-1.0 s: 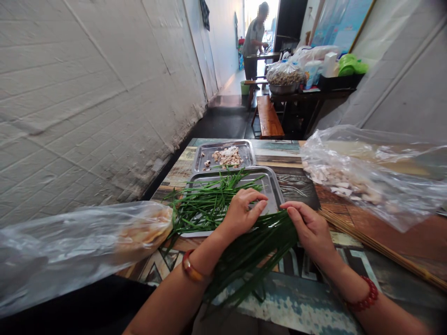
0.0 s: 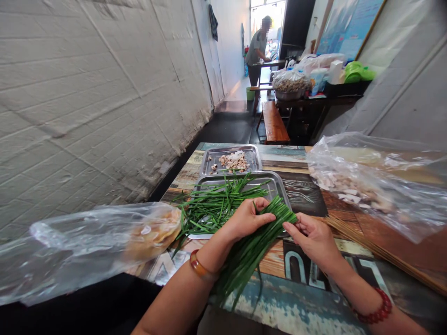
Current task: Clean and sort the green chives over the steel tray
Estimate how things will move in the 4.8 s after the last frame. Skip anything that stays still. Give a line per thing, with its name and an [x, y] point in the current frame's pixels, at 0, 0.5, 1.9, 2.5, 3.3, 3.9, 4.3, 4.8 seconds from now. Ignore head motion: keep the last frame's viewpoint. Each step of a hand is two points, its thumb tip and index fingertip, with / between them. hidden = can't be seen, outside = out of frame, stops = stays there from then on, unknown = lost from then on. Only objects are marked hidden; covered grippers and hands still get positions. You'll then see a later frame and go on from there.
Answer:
bunch of green chives: [257, 244] [260, 254] [264, 258] [266, 256] [269, 260] [272, 249] stops
left hand: [280, 218]/[271, 218] [287, 235]/[281, 231] [238, 188]/[243, 187] [254, 195]/[259, 197] [264, 208]/[265, 209] [279, 207]/[276, 208] [281, 211]/[277, 213] [283, 214]/[282, 215]
right hand: [283, 224]/[286, 231] [285, 221]/[284, 220] [288, 226]/[284, 223] [289, 224]/[285, 221] [287, 227]/[283, 226] [295, 217]/[289, 216] [292, 218]/[284, 216] [290, 218]/[283, 217]

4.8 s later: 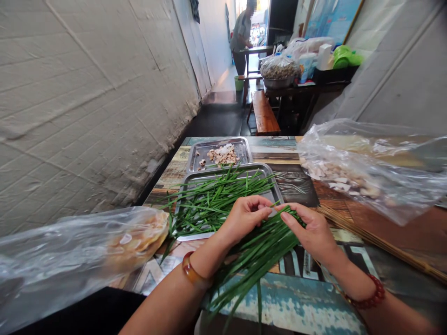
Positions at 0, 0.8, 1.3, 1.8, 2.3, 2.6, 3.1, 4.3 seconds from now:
left hand: [275, 210]/[274, 211] [275, 210]/[275, 212] [274, 212]/[276, 215] [274, 211]/[278, 215] [253, 195]/[258, 196] [250, 195]/[256, 194] [257, 204]/[259, 207] [258, 189]/[260, 192]
right hand: [283, 214]/[275, 212] [282, 212]/[275, 212] [281, 212]/[278, 208] [282, 214]/[278, 201] [281, 217]/[280, 216] stops

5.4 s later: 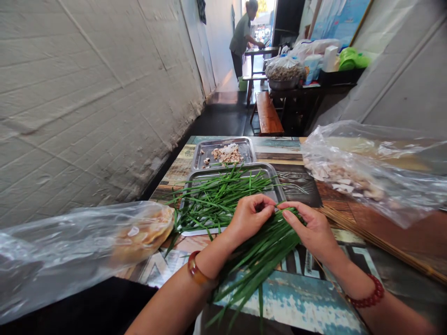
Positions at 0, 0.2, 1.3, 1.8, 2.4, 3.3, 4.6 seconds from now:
left hand: [273, 208]/[276, 210] [272, 208]/[276, 210] [270, 208]/[276, 210] [277, 219]/[283, 217] [238, 204]/[237, 205] [240, 193]/[242, 194] [243, 214]/[244, 210]
right hand: [284, 212]/[278, 210] [284, 212]/[278, 210] [284, 212]/[281, 203] [284, 214]/[282, 211] [286, 214]/[283, 210] [287, 221]/[282, 219] [287, 220]/[282, 217]

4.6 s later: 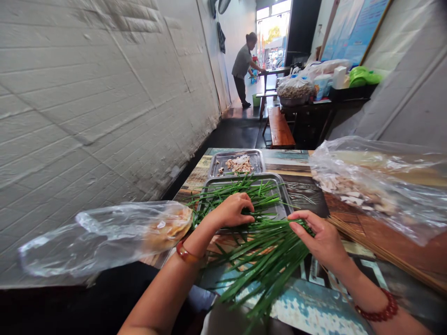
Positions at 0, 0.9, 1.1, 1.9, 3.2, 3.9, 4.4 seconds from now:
bunch of green chives: [275, 255] [275, 252] [274, 249] [272, 248] [273, 250] [271, 249] [255, 231]
left hand: [253, 217]/[254, 214] [270, 201]/[268, 203] [273, 200]/[270, 204] [277, 212]/[282, 214] [278, 213]/[283, 216] [283, 218]/[288, 221] [270, 202]/[264, 208]
right hand: [292, 224]/[288, 221] [292, 220]/[289, 219] [293, 218]/[289, 217] [289, 217]/[285, 215] [289, 217]/[288, 201] [295, 214]/[290, 211] [297, 217]/[290, 219]

